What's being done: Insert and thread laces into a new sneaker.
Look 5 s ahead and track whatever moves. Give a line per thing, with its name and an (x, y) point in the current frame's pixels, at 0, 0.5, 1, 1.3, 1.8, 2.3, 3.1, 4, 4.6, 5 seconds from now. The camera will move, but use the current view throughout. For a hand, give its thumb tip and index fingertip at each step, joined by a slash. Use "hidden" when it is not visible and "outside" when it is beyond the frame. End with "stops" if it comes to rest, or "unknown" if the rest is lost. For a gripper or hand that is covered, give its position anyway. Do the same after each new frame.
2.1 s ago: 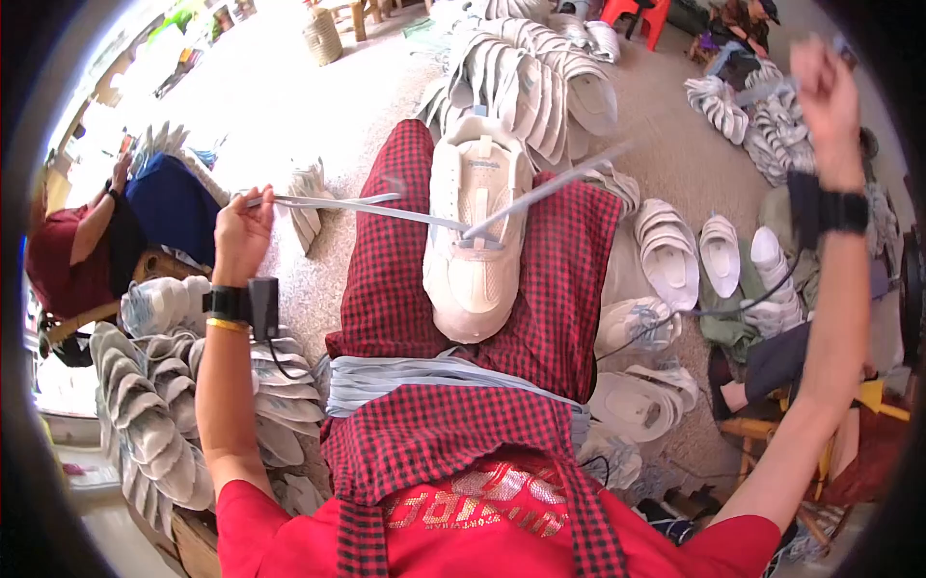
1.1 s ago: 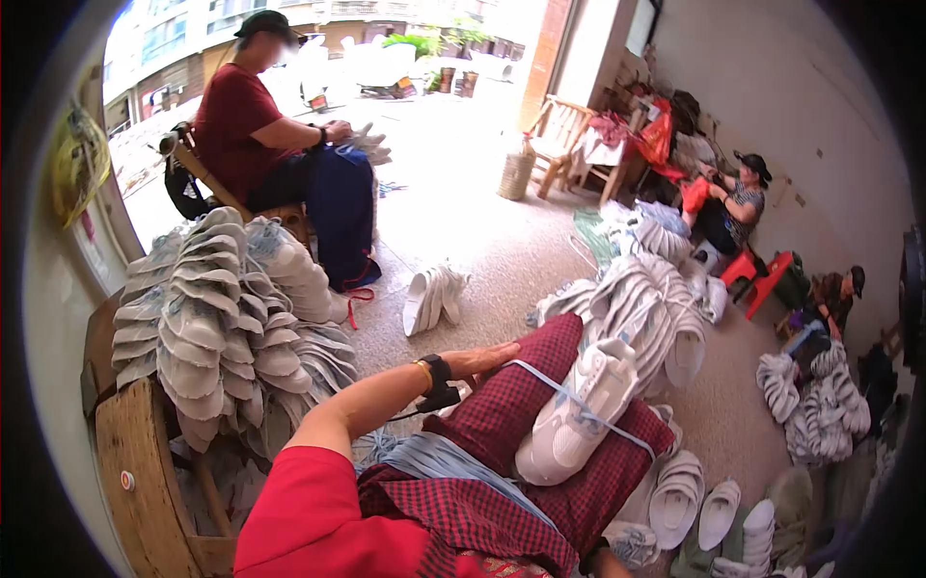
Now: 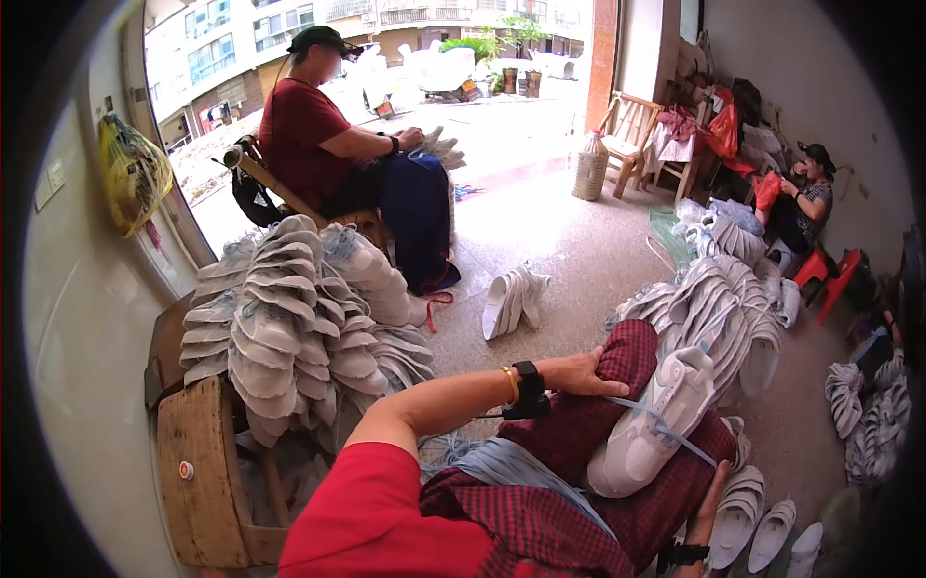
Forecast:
light blue shoelace: (654, 420) (654, 420) (654, 420) (654, 420) (652, 417) (660, 424) (660, 421) (691, 462) (660, 434) (659, 435)
left hand: (625, 391)/(605, 347) (617, 390)/(592, 347) (620, 391)/(600, 344) (628, 394)/(604, 350) (648, 368)/(641, 343) (644, 401)/(627, 393) (632, 411)/(633, 395) (416, 143)/(423, 139) (245, 57)/(249, 50) (228, 94)/(228, 83)

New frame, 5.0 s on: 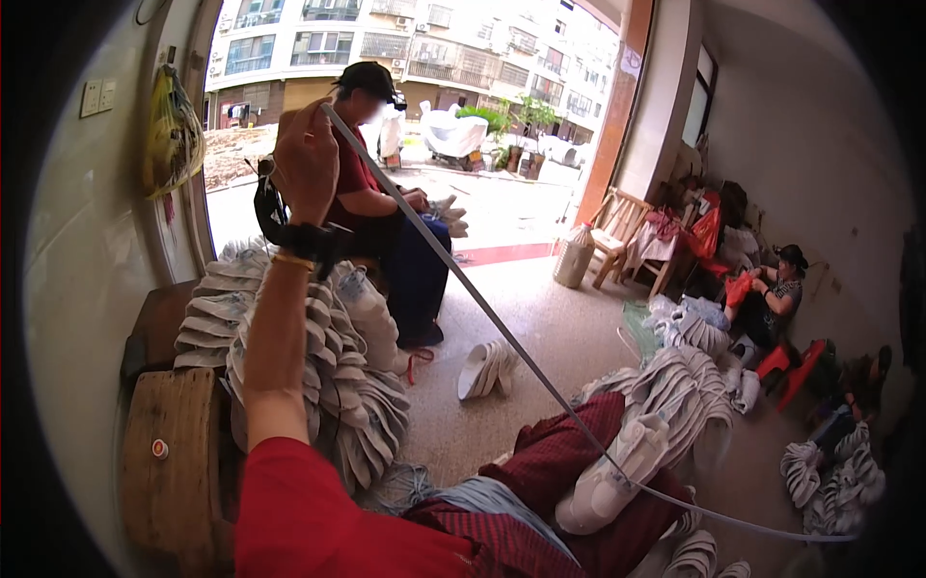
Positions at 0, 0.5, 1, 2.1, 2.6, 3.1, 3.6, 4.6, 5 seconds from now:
light blue shoelace: (625, 480) (607, 481) (589, 478) (581, 474) (587, 479) (590, 488) (597, 489) (601, 489) (609, 479)
left hand: (331, 115)/(333, 105) (590, 351)/(602, 344) (599, 434)/(608, 429) (590, 453)/(594, 447) (596, 457)/(599, 452) (599, 460)/(621, 462) (592, 467)/(602, 465) (608, 473)/(604, 471) (658, 427)/(657, 434)

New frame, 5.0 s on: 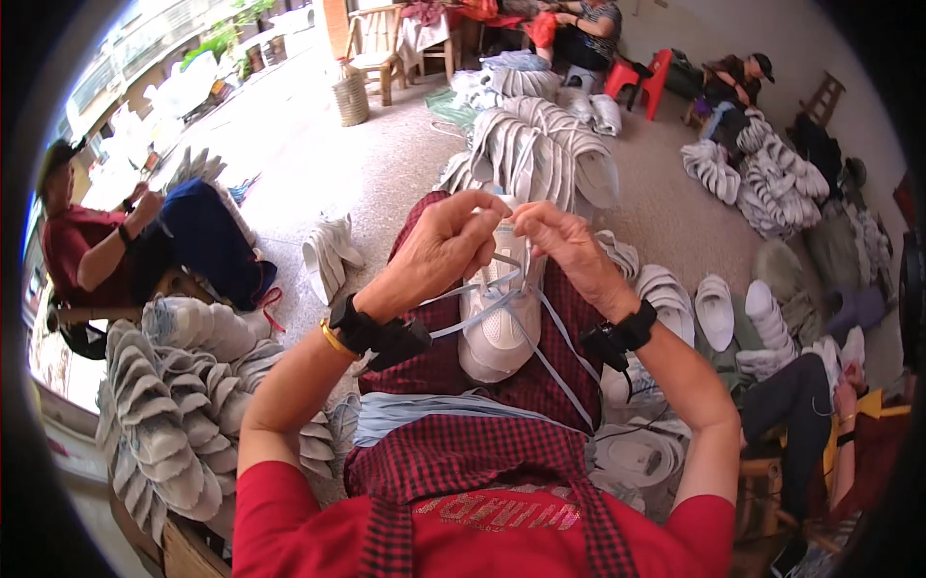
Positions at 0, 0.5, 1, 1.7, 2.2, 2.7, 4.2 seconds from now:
left hand: (503, 218)/(512, 223) (479, 121)/(511, 142) (330, 134)/(344, 111) (467, 324)/(462, 306) (482, 305)/(475, 274) (453, 278)/(455, 265) (389, 258)/(396, 250)
right hand: (530, 221)/(516, 229) (522, 231)/(507, 229) (618, 203)/(606, 215) (558, 263)/(564, 260) (632, 222)/(636, 239) (556, 343)/(552, 330) (591, 271)/(585, 266)

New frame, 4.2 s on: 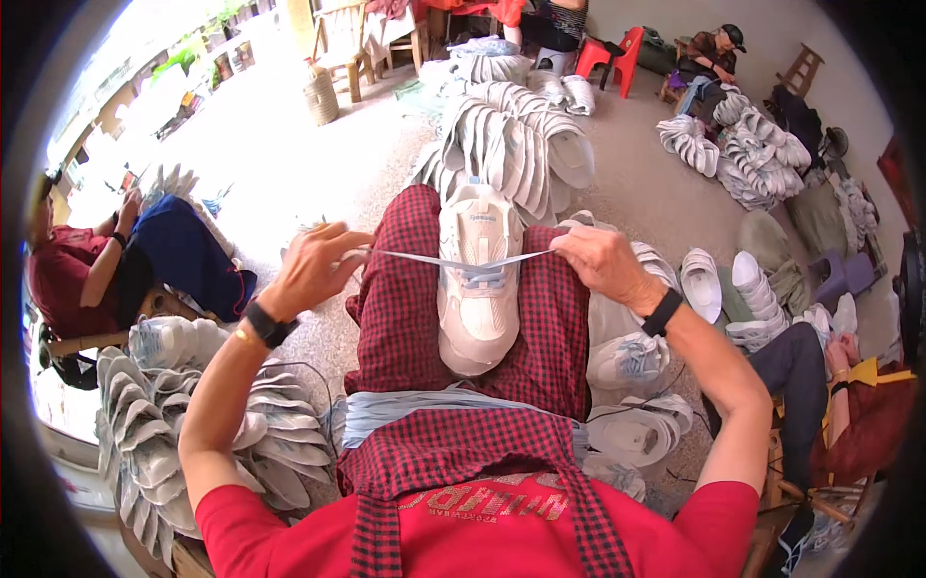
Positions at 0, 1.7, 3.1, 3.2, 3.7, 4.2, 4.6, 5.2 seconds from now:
left hand: (358, 255)/(364, 245) (355, 207)/(362, 178) (441, 261)/(437, 257) (446, 258)/(442, 254) (444, 275)/(461, 258) (435, 273)/(449, 262) (454, 263)/(460, 268) (460, 261)/(450, 260)
right hand: (567, 249)/(560, 244) (535, 246)/(534, 242) (512, 261)/(512, 255) (511, 261)/(511, 254) (504, 256)/(493, 244) (513, 258)/(512, 256) (516, 257)/(515, 257) (496, 209)/(487, 221)

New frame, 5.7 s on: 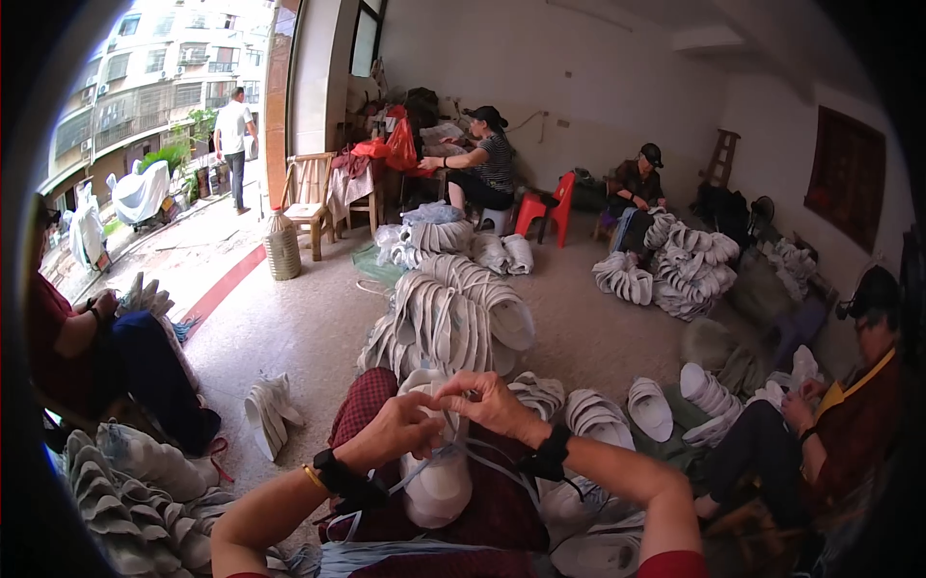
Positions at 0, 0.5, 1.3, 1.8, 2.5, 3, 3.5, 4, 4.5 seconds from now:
light blue shoelace: (438, 454) (427, 468) (433, 440) stops
left hand: (437, 415)/(443, 416) (423, 390)/(436, 399) (375, 434)/(371, 426) (397, 464)/(391, 454) (386, 427)/(384, 421) (402, 425)/(394, 423) (305, 393)/(292, 404) (398, 439)/(400, 427) (332, 422)/(343, 413)
right hand: (441, 403)/(436, 400) (432, 447)/(425, 446) (514, 410)/(510, 405) (466, 429)/(477, 428) (512, 409)/(509, 395) (482, 438)/(497, 436) (478, 426)/(475, 410) (473, 422)/(468, 415) (518, 412)/(511, 405)

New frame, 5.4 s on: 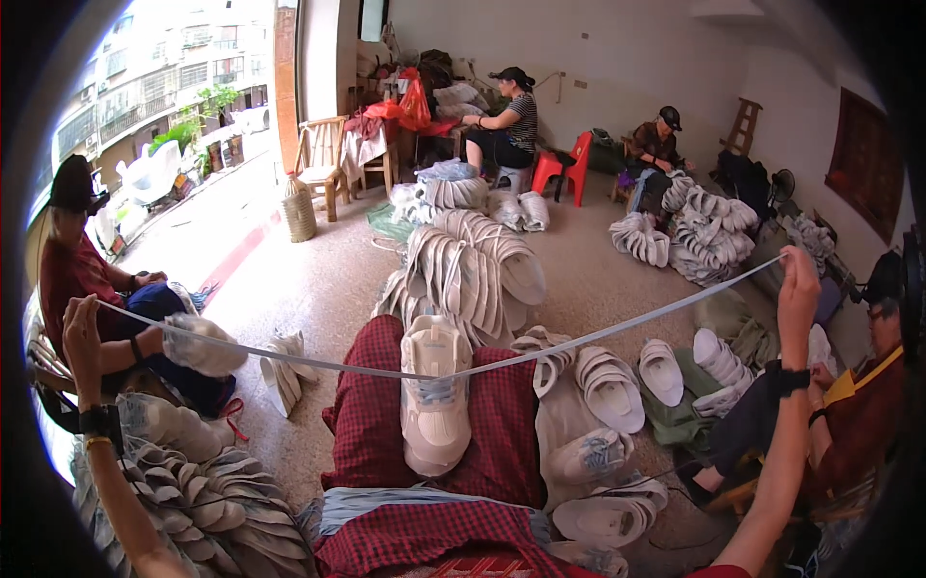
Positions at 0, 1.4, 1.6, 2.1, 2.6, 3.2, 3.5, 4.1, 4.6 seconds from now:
light blue shoelace: (435, 383) (439, 398) (440, 422) (435, 387) (432, 389) (433, 394) (438, 389) (435, 395) (432, 401)
left hand: (89, 308)/(90, 297) (202, 318)/(201, 295) (149, 334)/(150, 309) (365, 350)/(372, 333) (400, 376)/(401, 370) (402, 380)/(404, 375) (406, 376)/(406, 372) (407, 376)/(419, 363) (404, 377)/(400, 368)

